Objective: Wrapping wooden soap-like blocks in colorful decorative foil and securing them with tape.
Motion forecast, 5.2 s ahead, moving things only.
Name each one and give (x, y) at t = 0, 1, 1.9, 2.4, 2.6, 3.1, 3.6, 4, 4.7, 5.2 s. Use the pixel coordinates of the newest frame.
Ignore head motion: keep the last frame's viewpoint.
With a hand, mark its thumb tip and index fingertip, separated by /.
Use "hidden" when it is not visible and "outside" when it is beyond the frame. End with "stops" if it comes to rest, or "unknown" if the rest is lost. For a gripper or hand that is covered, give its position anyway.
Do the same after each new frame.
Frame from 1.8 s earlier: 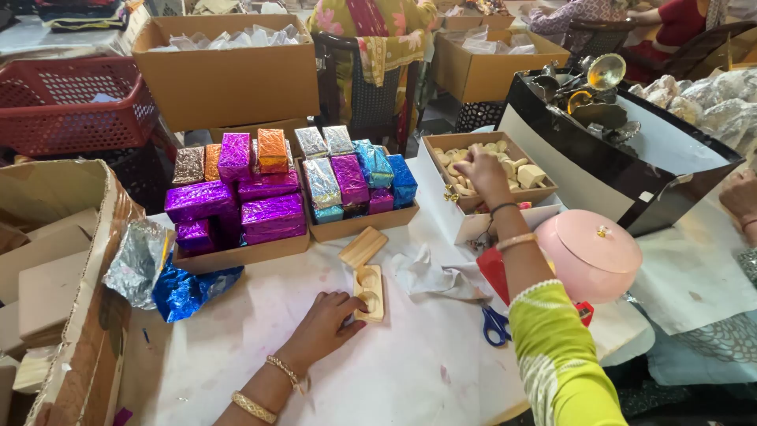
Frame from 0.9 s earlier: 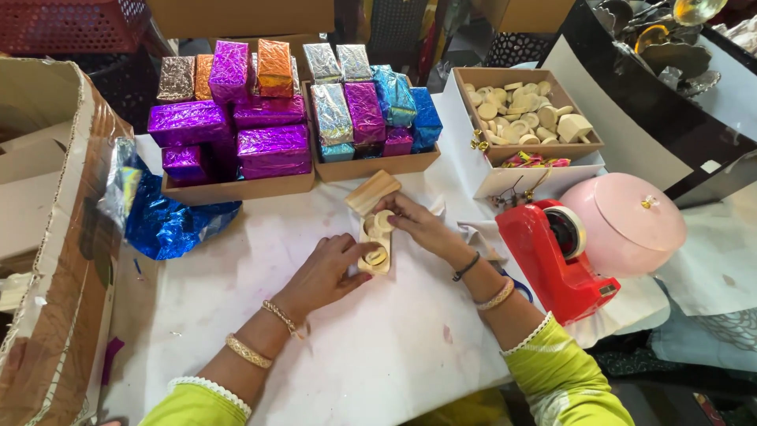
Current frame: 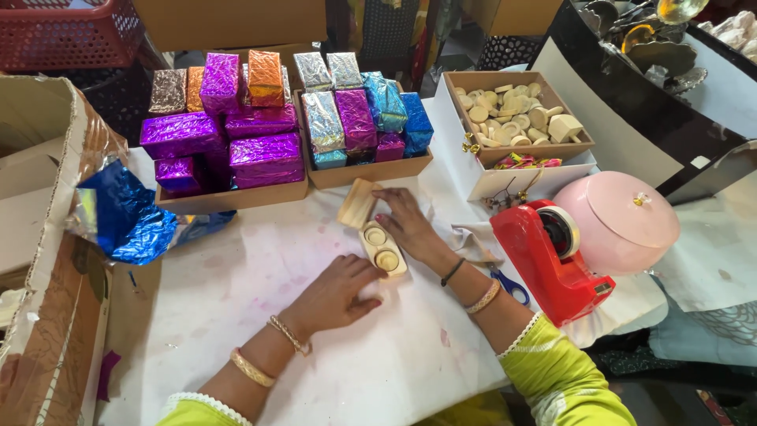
wooden base with two round recesses: (382, 250) (362, 270) (364, 264) (368, 264) (368, 263) (364, 267) (357, 272) (350, 278) (356, 269) (346, 258)
rectangular wooden lid: (358, 204) (333, 238) (361, 254) (365, 254) (365, 253) (361, 257) (354, 261) (346, 266) (352, 254) (342, 246)
small round wooden disc: (386, 260) (374, 275) hidden hidden hidden hidden hidden hidden hidden hidden
small round wooden disc: (375, 237) (353, 263) hidden hidden hidden hidden hidden hidden hidden hidden
left hand: (378, 303)/(385, 276) (344, 257)/(324, 221) (356, 276)/(351, 241) (356, 274)/(361, 251) (354, 273)/(362, 256) (348, 278)/(359, 258) (338, 274)/(348, 254) (315, 272)/(324, 254) (281, 262)/(288, 241) (279, 275)/(285, 256)
right hand: (378, 220)/(373, 193) (368, 296)/(357, 248) (369, 280)/(363, 239) (368, 279)/(361, 238) (368, 279)/(360, 238) (368, 279)/(360, 239) (368, 282)/(360, 241) (369, 285)/(358, 246) (370, 279)/(360, 242) (362, 268)/(354, 230)

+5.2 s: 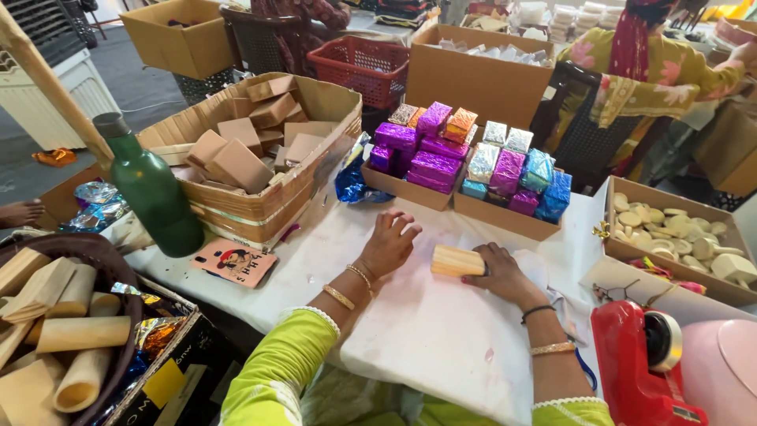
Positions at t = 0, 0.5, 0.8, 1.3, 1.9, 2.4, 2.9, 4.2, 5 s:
wooden base with two round recesses: (457, 270) (460, 269) (470, 265) (469, 265) (472, 264) (471, 267) (466, 286) (479, 272) (479, 272)
rectangular wooden lid: (459, 259) (463, 259) (471, 255) (470, 254) (472, 255) (470, 257) (466, 277) (482, 263) (482, 263)
orange foil sheet: (154, 335) (154, 335) (154, 335) (154, 335) (129, 309) (157, 320) (412, 256) (503, 233) (512, 229)
left hand: (407, 241)/(419, 228) (411, 239)/(420, 228) (425, 282)/(433, 272) (190, 295)/(189, 288) (143, 300)/(129, 294) (158, 307)/(150, 299) (417, 258)/(405, 255) (495, 250)/(489, 237) (493, 230)/(484, 212)
right hand: (465, 283)/(474, 254) (468, 284)/(477, 255) (477, 280)/(481, 248) (479, 279)/(487, 247) (480, 277)/(489, 247) (479, 280)/(487, 250) (455, 296)/(466, 264) (521, 257)/(514, 244) (559, 247)/(551, 256)

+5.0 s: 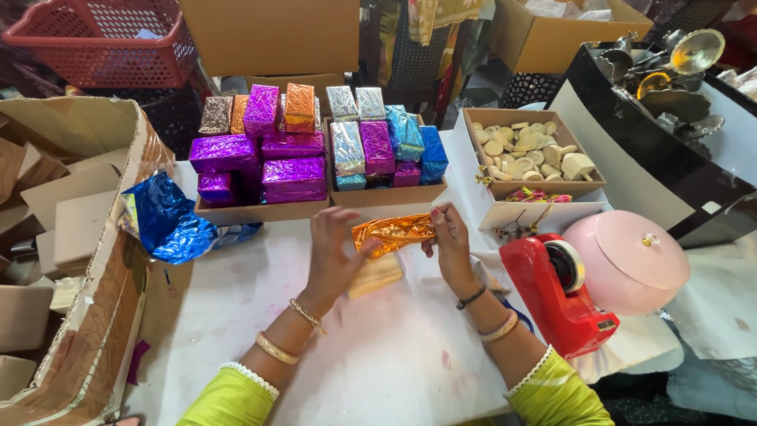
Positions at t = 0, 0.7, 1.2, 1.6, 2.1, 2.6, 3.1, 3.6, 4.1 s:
orange foil sheet: (394, 232) (388, 259) (388, 265) (391, 261) (403, 254) (391, 275) (390, 280) (396, 279) (387, 269)
left hand: (372, 232)/(354, 214) (372, 238)/(379, 231) (389, 248)/(379, 229) (382, 251)/(378, 241) (388, 270)/(395, 253) (385, 254)/(387, 236) (383, 250)/(378, 234) (379, 250)/(376, 239) (370, 243)/(367, 233)
right hand: (437, 211)/(432, 220) (397, 243)/(399, 233) (397, 241)/(401, 230) (409, 228)/(411, 220) (415, 222)/(420, 220) (405, 236)/(402, 232) (399, 242)/(399, 233) (392, 248)/(391, 239) (397, 239)/(403, 230)

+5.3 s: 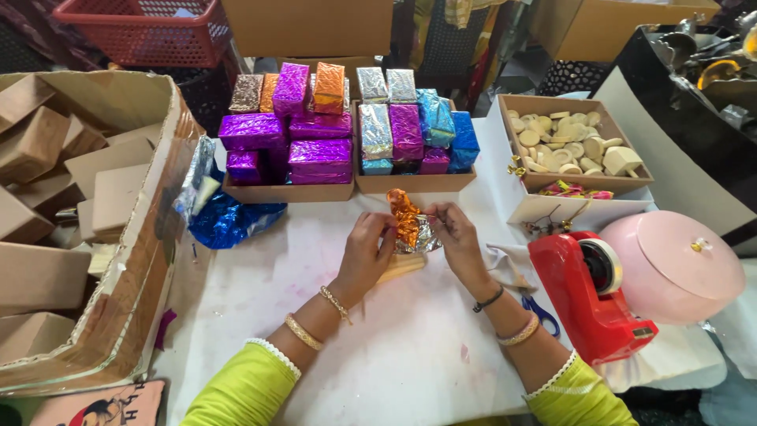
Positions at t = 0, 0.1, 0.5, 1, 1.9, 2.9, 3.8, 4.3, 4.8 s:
orange foil sheet: (409, 225) (407, 226) (416, 239) (413, 235) (414, 236) (413, 252) stops
left hand: (392, 231)/(393, 222) (393, 233)/(395, 224) (407, 251)/(410, 246) (408, 240)/(398, 218) (416, 242)/(405, 221) (402, 247)/(401, 225) (399, 245)/(396, 220) stops
right hand: (431, 218)/(428, 214) (428, 222)/(426, 213) (429, 231)/(428, 218) (424, 235)/(429, 224) (418, 237)/(431, 234) (426, 228)/(425, 221) (413, 240)/(412, 230) stops

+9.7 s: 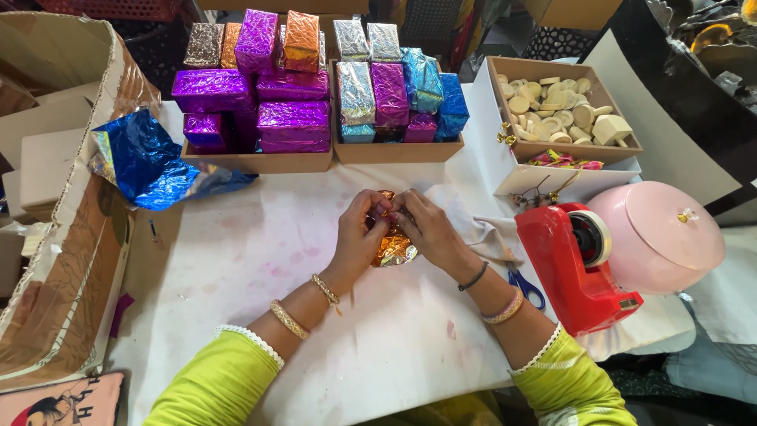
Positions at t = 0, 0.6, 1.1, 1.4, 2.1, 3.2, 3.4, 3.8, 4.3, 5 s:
orange foil sheet: (393, 235) (391, 236) (391, 236) (391, 236) (399, 231) (406, 236) (409, 237) (412, 236) (411, 246) (410, 231)
right hand: (396, 215)/(398, 207) (395, 215)/(399, 208) (395, 216)/(399, 208) (395, 213)/(397, 205) (404, 202)/(407, 200) (407, 196)/(412, 195) (413, 191)/(414, 194) (422, 184)/(418, 190) (404, 205)/(407, 202) (412, 202)/(418, 173)

